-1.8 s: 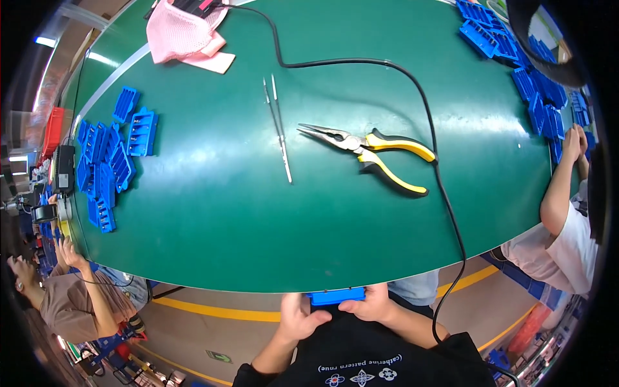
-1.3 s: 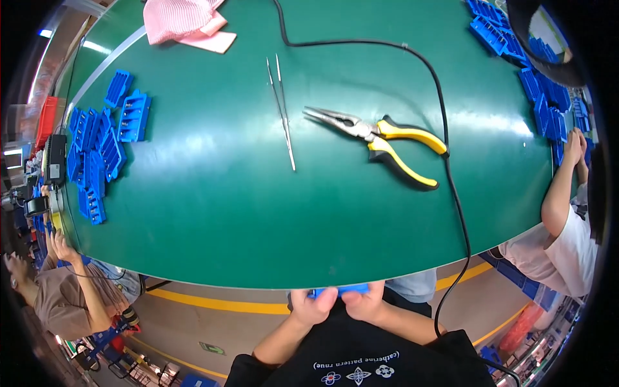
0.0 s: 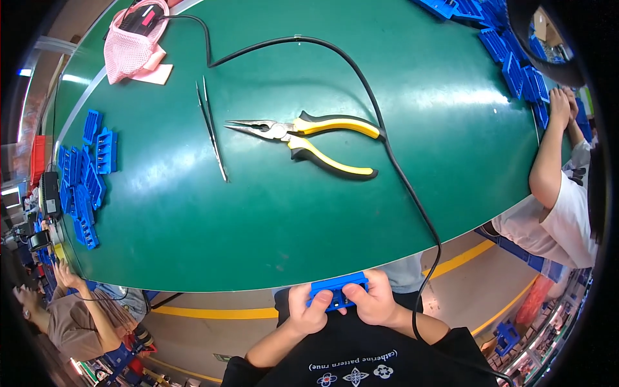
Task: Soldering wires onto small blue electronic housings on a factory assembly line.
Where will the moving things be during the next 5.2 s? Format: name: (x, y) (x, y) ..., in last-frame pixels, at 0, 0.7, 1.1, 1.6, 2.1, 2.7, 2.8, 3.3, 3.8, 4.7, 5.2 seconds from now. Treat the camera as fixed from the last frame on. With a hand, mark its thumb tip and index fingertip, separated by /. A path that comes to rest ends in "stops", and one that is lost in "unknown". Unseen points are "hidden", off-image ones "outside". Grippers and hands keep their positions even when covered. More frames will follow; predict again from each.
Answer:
blue plastic housing: (338, 289) (338, 297) (338, 310) (312, 315) hidden hidden hidden hidden hidden hidden hidden
blue plastic housing: (435, 7) (435, 7) (435, 7) (435, 7) (435, 7) (435, 7) (435, 7) outside (184, 76) (188, 102) (185, 104)
yellow and black needle-nose pliers: (291, 133) (291, 133) (291, 133) (291, 133) (291, 133) (287, 96) (314, 77) (324, 56) (340, 24) (280, 160) (283, 155)
left hand: (323, 293)/(340, 276) (321, 298)/(336, 277) (320, 305)/(339, 295) (307, 318)/(318, 297) (89, 173)/(80, 166) outside outside (437, 16)/outside (164, 83)/(197, 20) (205, 110)/(173, 97) (198, 113)/(177, 79)
right hand: (339, 289)/(330, 283) (337, 294)/(329, 282) (339, 300)/(329, 295) (346, 311)/(352, 306) (316, 167)/(324, 126) (292, 117)/(299, 89) (311, 103)/(319, 74) (338, 66)/(346, 49) (322, 50)/(323, 61) (287, 182)/(276, 180) (292, 180)/(281, 177)

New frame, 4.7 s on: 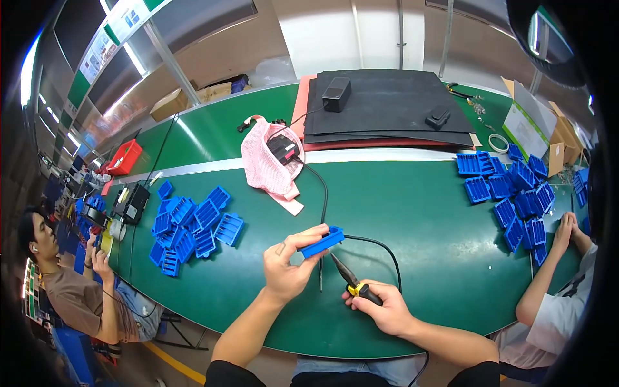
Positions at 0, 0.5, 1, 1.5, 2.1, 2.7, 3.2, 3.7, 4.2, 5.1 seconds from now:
blue plastic housing: (321, 243) (320, 244) (311, 250) (314, 251) (315, 252) (316, 251) (313, 246) (322, 249) stops
left hand: (325, 249)/(316, 238) (322, 249)/(322, 231) (325, 250)/(325, 230) (324, 251)/(327, 234) (323, 253)/(328, 234) (325, 252)/(329, 233) (322, 248)/(326, 227) (327, 252)/(332, 228) stops
right hand: (353, 299)/(346, 297) (356, 299)/(349, 296) (355, 297)/(351, 298) (354, 298)/(350, 297) (355, 297)/(351, 298) (356, 297)/(358, 303) (360, 297)/(356, 300) (356, 300)/(353, 302) (354, 301)/(359, 307) (352, 309)/(350, 304)

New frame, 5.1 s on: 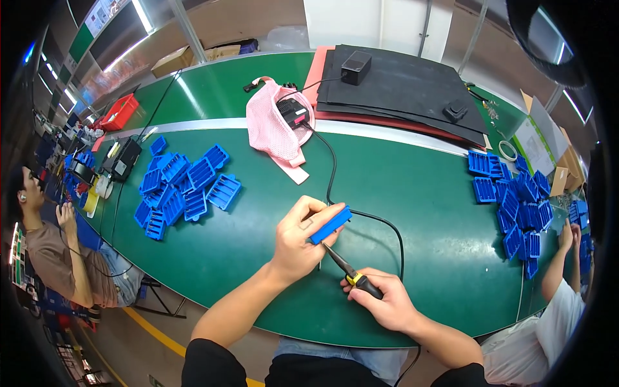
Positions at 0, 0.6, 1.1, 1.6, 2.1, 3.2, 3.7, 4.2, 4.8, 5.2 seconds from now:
blue plastic housing: (331, 225) (332, 229) (327, 223) (319, 216) (350, 243) (356, 268) (369, 259) (365, 265) stops
yellow and black needle-nose pliers: (355, 279) (355, 281) (353, 282) (352, 283) (351, 297) stops
left hand: (339, 228)/(345, 205) (337, 234)/(350, 210) (333, 226)/(342, 207) (327, 221)/(329, 203) (341, 250)/(351, 229) (333, 268)/(349, 252) (344, 267)/(359, 244) (338, 273)/(354, 256) (360, 275)/(365, 255) (359, 283)/(367, 263)
right hand: (350, 293)/(347, 288) (348, 295)/(353, 298) (348, 297)/(351, 295) (355, 298)/(359, 285) (352, 288)/(379, 247) (348, 281)/(357, 264) (363, 270)/(368, 254) (362, 274)/(365, 259) stops

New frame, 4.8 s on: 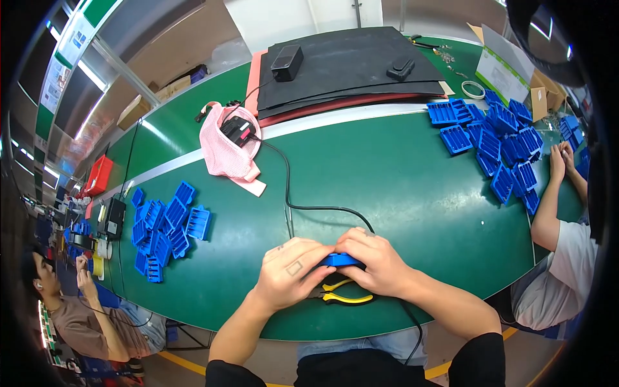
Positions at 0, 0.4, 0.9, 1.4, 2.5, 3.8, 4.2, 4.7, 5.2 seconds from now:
blue plastic housing: (339, 260) (336, 260) (329, 259) (335, 262) (336, 261) (334, 261) (341, 269) (349, 278) (339, 264)
left hand: (334, 269)/(331, 249) (336, 276)/(334, 256) (336, 265)/(332, 249) (339, 266)/(336, 251) (334, 265)/(332, 249) (343, 267)/(344, 235) (346, 271)/(346, 241) (346, 277)/(352, 254) (347, 270)/(342, 239)
right hand: (336, 269)/(335, 255) (339, 267)/(336, 253) (343, 259)/(328, 244) (348, 256)/(332, 249) (342, 266)/(335, 251) (336, 266)/(335, 252) (341, 274)/(333, 256) (350, 289)/(341, 269) (340, 275)/(340, 260)

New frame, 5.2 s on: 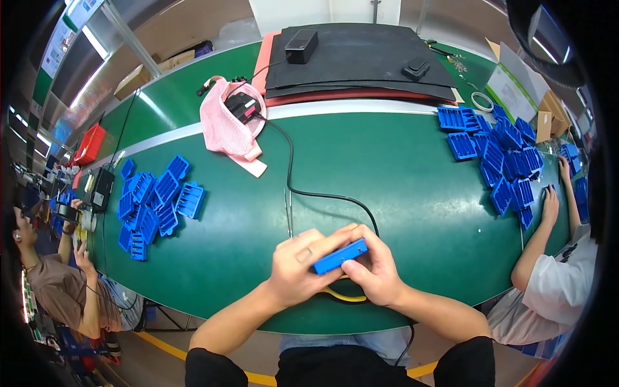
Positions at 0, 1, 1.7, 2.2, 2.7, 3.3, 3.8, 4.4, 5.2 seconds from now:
blue plastic housing: (340, 256) (337, 248) (337, 259) (332, 263) (339, 250) (344, 234) (276, 212) (255, 204) (277, 216)
yellow and black needle-nose pliers: (329, 288) (329, 288) (329, 288) (329, 288) (329, 288) (329, 288) (321, 288) (327, 261) (331, 250)
left hand: (347, 263)/(348, 230) (324, 252)/(331, 239) (318, 263)/(331, 248) (316, 264)/(330, 255) (334, 257)/(337, 218) (334, 258)/(325, 215) (287, 217)/(278, 203) (269, 202)/(263, 181) (286, 212)/(288, 189)
right hand: (341, 268)/(341, 252) (334, 261)/(332, 253) (329, 270)/(336, 256) (326, 275)/(334, 260) (333, 264)/(342, 249) (346, 250)/(346, 236) (333, 303)/(345, 274) (334, 278)/(333, 270) (339, 265)/(333, 268)

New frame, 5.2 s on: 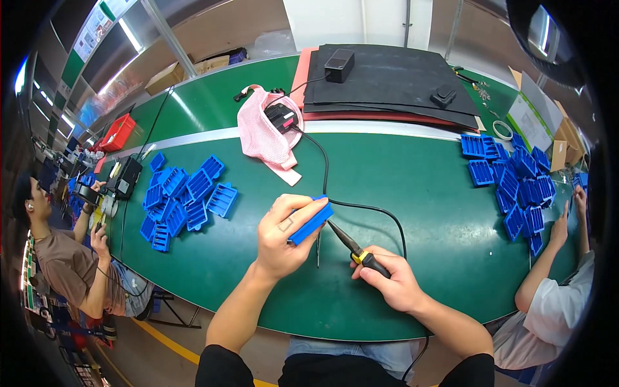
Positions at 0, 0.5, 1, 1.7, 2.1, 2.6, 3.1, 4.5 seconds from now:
yellow and black needle-nose pliers: (361, 255) (360, 256) (361, 258) (359, 260) (353, 268) (353, 269) (353, 268) (337, 290)
left hand: (318, 220)/(324, 199) (317, 220)/(324, 199) (321, 222)/(326, 199) (322, 221)/(325, 198) (330, 224)/(329, 198) (328, 220)/(327, 195) (330, 222)/(328, 197) (327, 230)/(330, 210)
right hand: (361, 274)/(355, 277) (360, 273)/(355, 275) (359, 275)/(356, 280) (357, 277)/(354, 279) (354, 284)/(347, 283) (353, 284)/(349, 283) (353, 285)/(349, 285) (346, 296)/(361, 274)

